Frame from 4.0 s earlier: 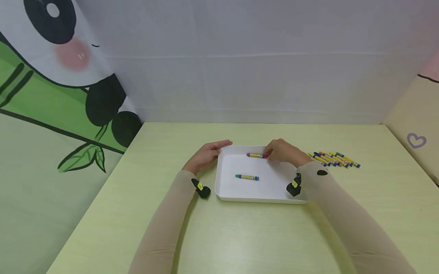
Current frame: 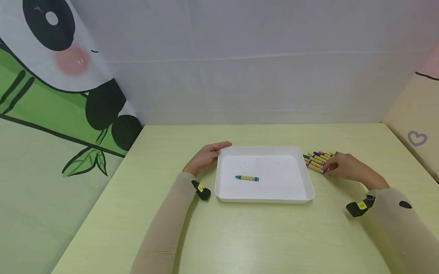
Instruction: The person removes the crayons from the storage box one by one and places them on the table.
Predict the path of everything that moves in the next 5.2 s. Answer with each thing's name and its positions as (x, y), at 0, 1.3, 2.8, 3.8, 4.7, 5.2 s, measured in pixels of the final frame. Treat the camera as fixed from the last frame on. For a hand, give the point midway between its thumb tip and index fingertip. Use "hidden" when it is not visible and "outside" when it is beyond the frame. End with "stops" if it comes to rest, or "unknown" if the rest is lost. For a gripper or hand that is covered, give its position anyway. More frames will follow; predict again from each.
teal crayon with yellow wrapper: (247, 178) (247, 178) (247, 178) (249, 176) (255, 170) (269, 163)
right hand: (317, 173) (313, 163) (253, 168) (249, 176) (257, 171) (272, 165)

